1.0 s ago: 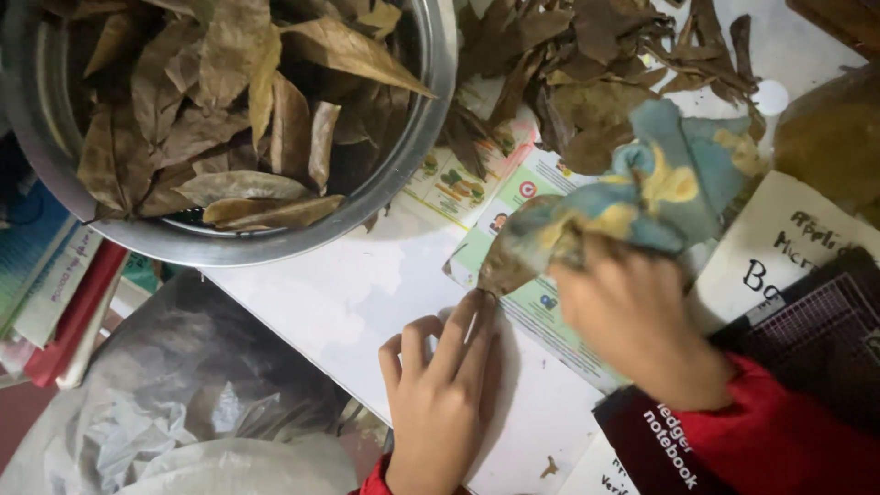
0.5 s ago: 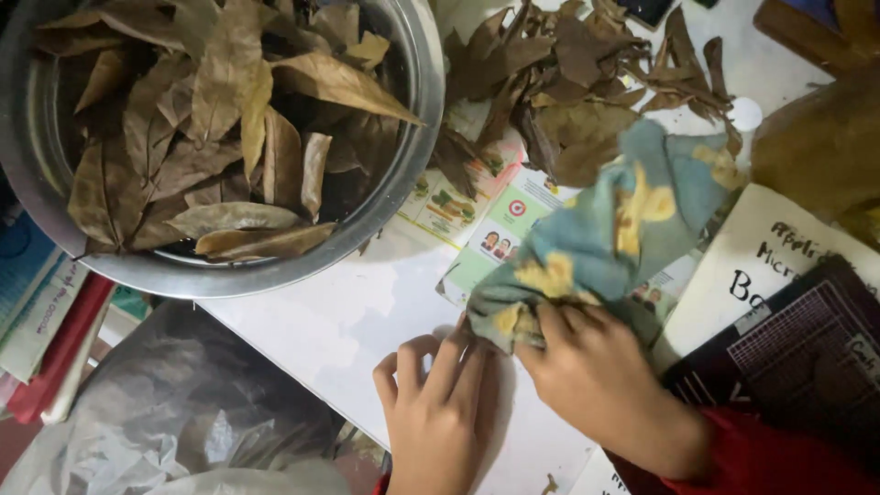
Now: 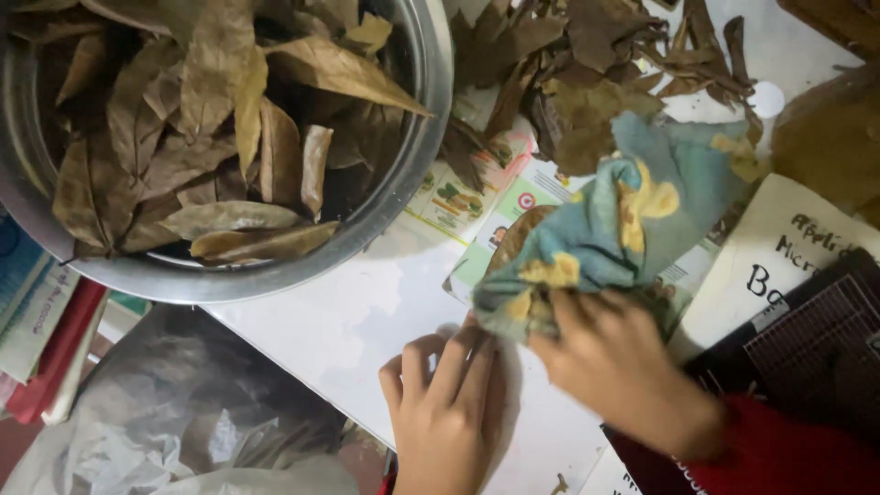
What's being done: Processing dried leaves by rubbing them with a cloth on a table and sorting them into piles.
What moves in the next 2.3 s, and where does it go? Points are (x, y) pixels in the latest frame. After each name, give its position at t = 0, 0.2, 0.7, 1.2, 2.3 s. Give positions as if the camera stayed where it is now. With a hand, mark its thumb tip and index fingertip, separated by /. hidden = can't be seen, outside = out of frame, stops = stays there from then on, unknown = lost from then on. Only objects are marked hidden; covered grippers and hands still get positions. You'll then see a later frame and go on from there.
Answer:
blue cloth with yellow pattern: (619, 220) (650, 181) (625, 203) (636, 214) (690, 187)
dried brown leaf: (520, 239) (524, 261) (513, 238) (517, 249) (533, 283)
left hand: (495, 355)/(486, 342) (497, 355)/(490, 314) (493, 356)/(487, 323) (490, 341)/(482, 346) (508, 358)/(502, 361)
right hand: (553, 325)/(551, 325) (593, 256)/(598, 275) (554, 299)/(564, 323) (553, 321)/(575, 336) (605, 260)/(619, 284)

